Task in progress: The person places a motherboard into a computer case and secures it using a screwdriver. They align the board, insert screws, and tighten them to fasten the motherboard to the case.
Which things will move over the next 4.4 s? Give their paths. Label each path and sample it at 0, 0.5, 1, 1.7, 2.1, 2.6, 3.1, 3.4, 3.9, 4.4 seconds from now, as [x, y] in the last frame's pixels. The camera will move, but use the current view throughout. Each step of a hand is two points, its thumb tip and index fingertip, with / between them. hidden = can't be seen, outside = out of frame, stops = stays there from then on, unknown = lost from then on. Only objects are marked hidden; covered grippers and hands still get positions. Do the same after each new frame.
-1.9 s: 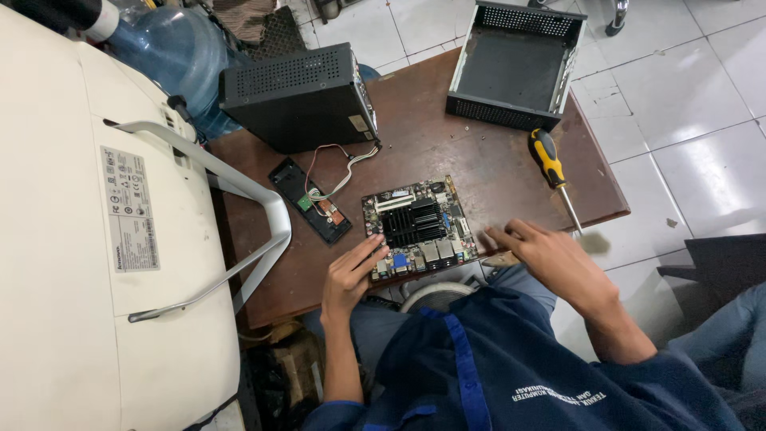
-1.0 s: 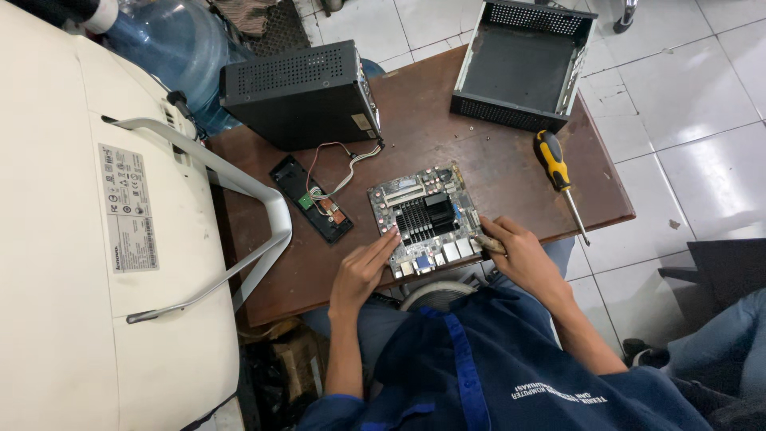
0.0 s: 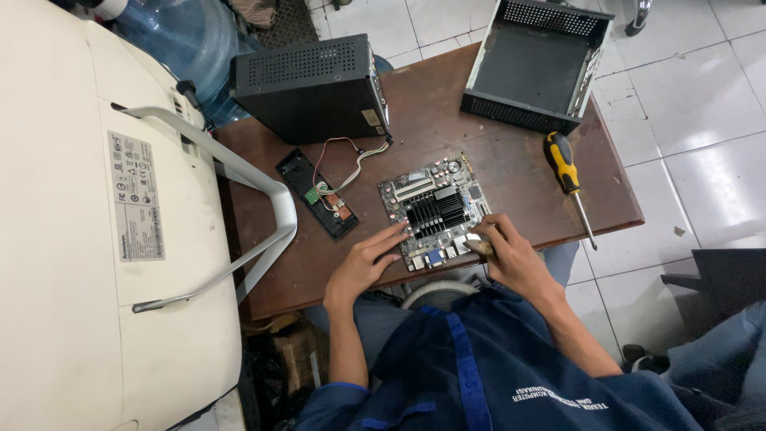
motherboard with black heatsink: [436, 213] [437, 213] [446, 203] [446, 203] [446, 203] [446, 203] [448, 205] [456, 214] [556, 212] [604, 224]
wooden-handled paintbrush: [488, 249] [487, 242] [493, 233] [517, 234] [520, 224] [509, 242] [504, 246] [514, 260] [631, 290] [663, 305]
black front panel with wires: [317, 194] [317, 194] [317, 194] [328, 197] [331, 200] stops
left hand: [399, 253]/[411, 231] [353, 229]/[353, 218] [355, 226]/[339, 216] [370, 230]/[348, 229] [372, 234]/[350, 233] [374, 236]/[349, 226] [373, 237]/[350, 226] [377, 236]/[346, 223] [435, 136]/[475, 101] [477, 102]/[480, 97]
right hand: [484, 247]/[472, 232] [486, 245]/[472, 230] [492, 238]/[483, 224] [499, 239]/[496, 216] [503, 227]/[504, 214] [482, 254]/[481, 221] [492, 246]/[475, 234] [508, 258]/[485, 242] [612, 281]/[593, 255] [640, 294]/[635, 268]

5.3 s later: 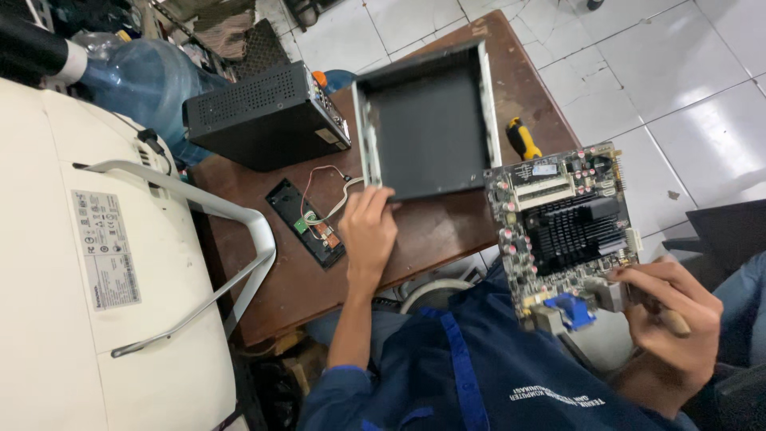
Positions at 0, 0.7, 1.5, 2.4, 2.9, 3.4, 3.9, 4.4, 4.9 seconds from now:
motherboard with black heatsink: [567, 232] [466, 212] [421, 208] stops
open black computer case: [426, 123] [425, 209] stops
wooden-handled paintbrush: [673, 321] [562, 288] [478, 258] [475, 264] [471, 258] [471, 249] [484, 238] stops
left hand: [384, 206]/[392, 195] [393, 277]/[402, 265] [398, 281]/[402, 280] [426, 273]/[418, 240] [418, 266]/[420, 252] [418, 259]/[421, 248] [419, 261]/[423, 244] [434, 277]/[427, 254] [428, 275]/[425, 255]
right hand: [632, 284]/[616, 276] [536, 261]/[516, 250] [475, 250]/[450, 230] [472, 257]/[449, 240] [466, 253]/[442, 234] [463, 257]/[445, 233] [457, 253]/[456, 241] stops

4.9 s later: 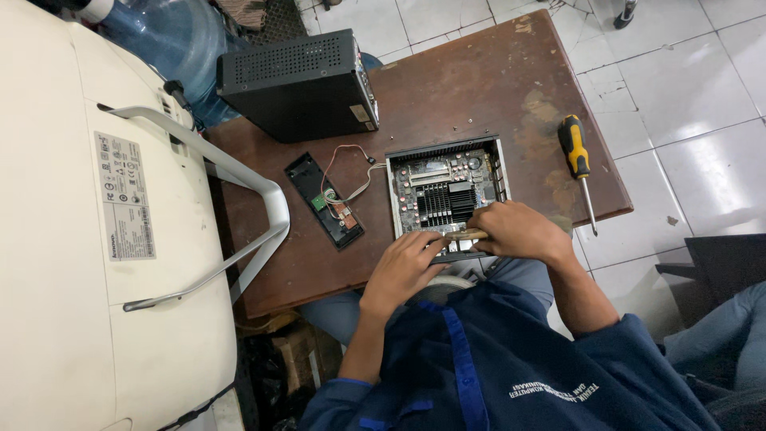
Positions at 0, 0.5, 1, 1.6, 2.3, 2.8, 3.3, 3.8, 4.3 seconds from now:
open black computer case: [448, 198] [448, 198] [452, 203] [450, 200] [458, 207] [458, 208] [460, 208] [459, 206] [455, 200]
wooden-handled paintbrush: [505, 230] [505, 230] [509, 212] [491, 200] [496, 203] [497, 205] [499, 206] [502, 204] [501, 197]
left hand: [446, 265]/[446, 245] [453, 268]/[447, 232] [433, 269]/[401, 217] [440, 271]/[399, 213] [425, 268]/[411, 269] [425, 268]/[411, 271] [427, 267]/[411, 270] [429, 265]/[411, 268] [435, 261]/[408, 260]
right hand: [474, 248]/[482, 236] [475, 248]/[485, 238] [475, 217]/[472, 205] [463, 226]/[459, 188] [469, 231]/[467, 191] [473, 231]/[471, 193] [473, 231]/[470, 190] [470, 230]/[468, 188] [469, 226]/[462, 185]

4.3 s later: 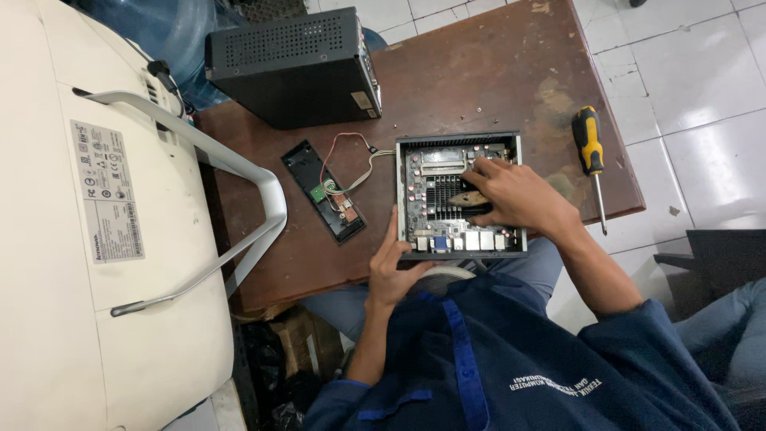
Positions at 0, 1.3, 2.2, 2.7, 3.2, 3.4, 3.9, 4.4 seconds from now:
motherboard with black heatsink: [460, 200] [457, 201] [420, 203] [431, 205] [438, 203] [441, 204] [457, 198] [458, 197]
wooden-handled paintbrush: [509, 193] [508, 187] [479, 191] [494, 189] [480, 190] [482, 187] [494, 178] [497, 180]
left hand: [437, 259]/[410, 258] [428, 261]/[401, 237] [410, 240]/[375, 219] [440, 228]/[378, 226] [453, 241]/[401, 223] [454, 241]/[412, 226] [442, 256]/[403, 226] [423, 258]/[399, 238]
right hand: [473, 223]/[468, 179] [474, 223]/[469, 176] [463, 209]/[421, 175] [448, 238]/[435, 163] [434, 240]/[421, 172] [441, 238]/[426, 179] [455, 233]/[437, 173] [462, 235]/[438, 179]

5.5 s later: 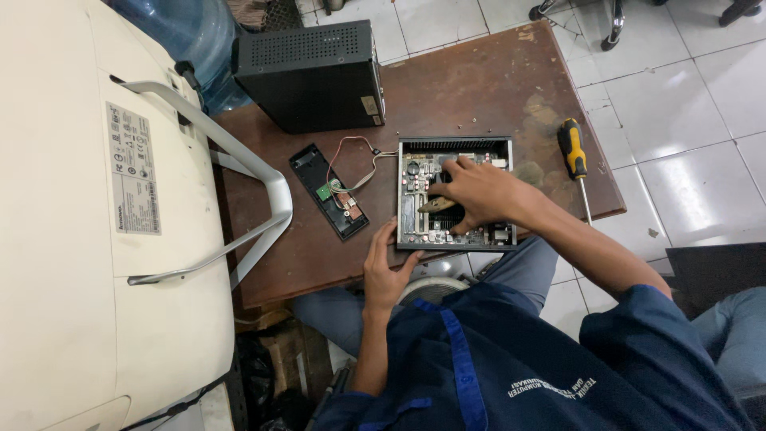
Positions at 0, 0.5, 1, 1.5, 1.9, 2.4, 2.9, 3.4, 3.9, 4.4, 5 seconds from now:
wooden-handled paintbrush: [481, 190] [482, 194] [483, 192] [483, 191] [486, 195] [490, 196] [490, 200] [494, 206] [497, 214] stops
left hand: [422, 251]/[393, 221] [421, 248]/[414, 230] [421, 248]/[412, 237] [421, 248]/[413, 237] [412, 247]/[407, 240] [421, 246]/[403, 229] [407, 244]/[403, 242] [402, 245]/[404, 247] stops
right hand: [456, 235]/[434, 193] [459, 232]/[435, 192] [459, 230]/[440, 190] [458, 228]/[439, 189] [460, 230]/[439, 186] [453, 230]/[445, 186] [455, 232]/[447, 188] [457, 234]/[452, 192] [461, 239]/[454, 198] stops

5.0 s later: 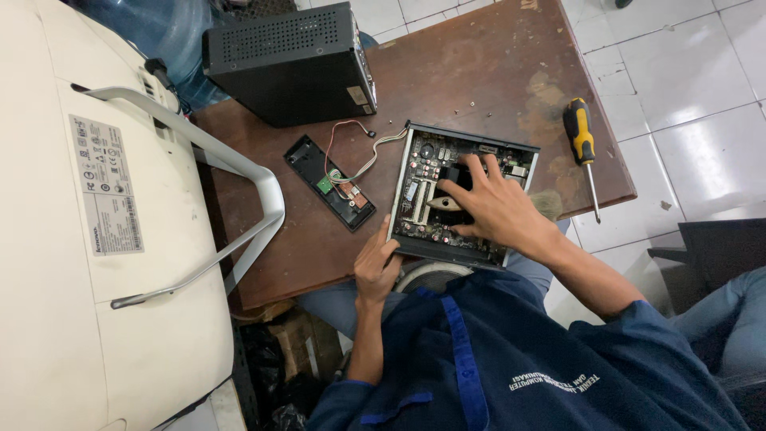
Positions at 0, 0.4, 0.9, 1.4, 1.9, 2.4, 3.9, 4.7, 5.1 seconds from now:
wooden-handled paintbrush: [494, 205] [497, 204] [496, 204] [493, 202] [491, 200] [493, 201] [525, 107] stops
left hand: [396, 241]/[399, 244] [398, 242]/[401, 246] [400, 240]/[401, 242] [403, 241]/[400, 240] [420, 252]/[399, 230] [464, 227]/[414, 170] [458, 222]/[412, 187] [438, 220]/[425, 180] [374, 224]/[386, 201]
right hand: [458, 229]/[453, 189] [463, 229]/[452, 187] [464, 227]/[448, 184] [460, 229]/[447, 185] [459, 228]/[449, 183] [456, 233]/[449, 185] [518, 101]/[519, 75] [462, 199]/[452, 192] [468, 196]/[458, 197]

